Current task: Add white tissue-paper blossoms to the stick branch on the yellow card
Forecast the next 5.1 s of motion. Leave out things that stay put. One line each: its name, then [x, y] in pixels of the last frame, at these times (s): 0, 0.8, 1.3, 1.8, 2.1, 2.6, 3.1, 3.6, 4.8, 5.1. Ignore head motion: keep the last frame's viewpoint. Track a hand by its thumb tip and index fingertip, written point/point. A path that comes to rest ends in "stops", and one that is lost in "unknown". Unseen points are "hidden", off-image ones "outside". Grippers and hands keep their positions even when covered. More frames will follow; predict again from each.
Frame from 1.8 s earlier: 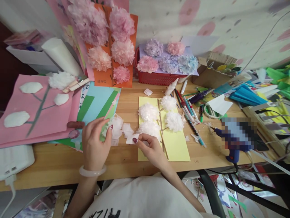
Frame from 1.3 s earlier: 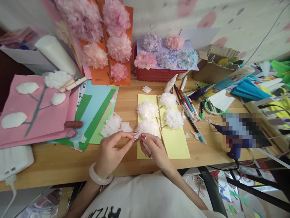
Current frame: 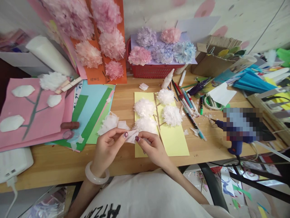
small white tissue-paper piece: [131, 136] [127, 138] [123, 137] [123, 136] [114, 126] [149, 143] [150, 147] [142, 138] [138, 136] [141, 144]
left hand: [127, 133]/[128, 134] [126, 141]/[130, 134] [110, 126]/[110, 126] [123, 137]/[121, 130] [114, 124]/[111, 121] [144, 147]/[146, 140] [139, 141]/[144, 141] [135, 139]/[131, 143] [139, 141]/[132, 145] [142, 146]/[135, 149]
right hand: [136, 137]/[137, 145] [129, 137]/[125, 143] [127, 139]/[125, 143] [126, 140]/[124, 144] [138, 131]/[135, 139] [155, 128]/[146, 124] [152, 135]/[145, 128] [155, 134]/[149, 131] [152, 135]/[152, 139] [143, 146]/[142, 150]

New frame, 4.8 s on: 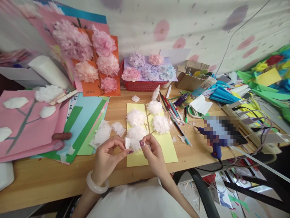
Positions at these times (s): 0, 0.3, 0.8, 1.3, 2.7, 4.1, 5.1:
small white tissue-paper piece: [129, 144] [132, 150] [131, 154] [132, 151] [99, 143] [137, 144] [137, 146]
left hand: [129, 148]/[123, 152] [132, 153]/[126, 156] [134, 156]/[127, 160] [129, 153]/[132, 147] [98, 142]/[97, 142] [132, 145]/[131, 147] [135, 148]/[132, 149]
right hand: [141, 141]/[142, 146] [133, 152]/[132, 156] [133, 152]/[133, 160] [135, 151]/[130, 157] [111, 142]/[115, 146] [140, 141]/[135, 149] [140, 146]/[134, 150]

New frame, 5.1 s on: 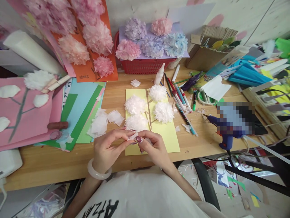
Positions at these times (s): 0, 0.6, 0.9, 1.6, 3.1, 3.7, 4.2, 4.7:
small white tissue-paper piece: [134, 137] [134, 138] [133, 138] [131, 137] [119, 133] [114, 133] [107, 135] [106, 137]
left hand: [132, 139]/[128, 141] [134, 142]/[129, 143] [134, 143]/[130, 139] [124, 141]/[130, 138] [113, 128]/[114, 128] [111, 138]/[114, 132] [100, 128]/[102, 131] [90, 126]/[94, 127]
right hand: [137, 138]/[131, 142] [135, 142]/[132, 143] [134, 141]/[131, 141] [130, 142]/[130, 142] [123, 139]/[123, 141] [114, 137]/[115, 140] [112, 138]/[114, 140] [113, 140]/[111, 142]

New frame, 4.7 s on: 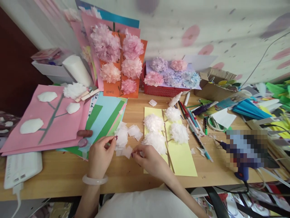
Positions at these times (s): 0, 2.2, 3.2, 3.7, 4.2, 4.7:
left hand: [115, 138]/[116, 139] [160, 145]/[162, 146] [162, 146]/[160, 146] [152, 141]/[151, 128] [158, 136]/[160, 125] [149, 130]/[155, 123]

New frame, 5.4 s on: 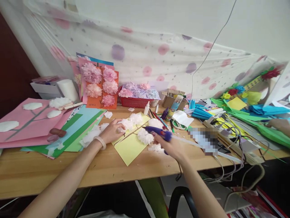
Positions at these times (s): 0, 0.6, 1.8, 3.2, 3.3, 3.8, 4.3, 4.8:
dark blue hot glue gun: [162, 134] [139, 128] stops
left hand: [122, 132]/[124, 131] [122, 131]/[124, 130] [122, 131]/[123, 130] [122, 131]/[123, 130] [122, 131]/[123, 130] [122, 131]/[123, 130] [121, 131]/[123, 130] [110, 125]/[118, 121]
right hand: [155, 134]/[155, 140] [131, 127]/[136, 135] stops

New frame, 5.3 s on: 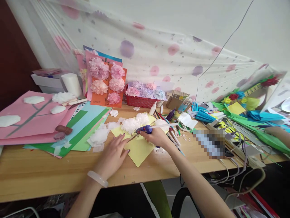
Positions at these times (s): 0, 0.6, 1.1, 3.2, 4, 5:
dark blue hot glue gun: [146, 130] [173, 131] [201, 144] stops
left hand: [126, 148]/[130, 141] [130, 153]/[134, 148] [134, 148]/[134, 149] [115, 123]/[114, 125] [114, 125]/[113, 126] [113, 126]/[112, 128]
right hand: [139, 131]/[141, 136] [169, 126]/[166, 135] [196, 138]/[194, 148] unknown

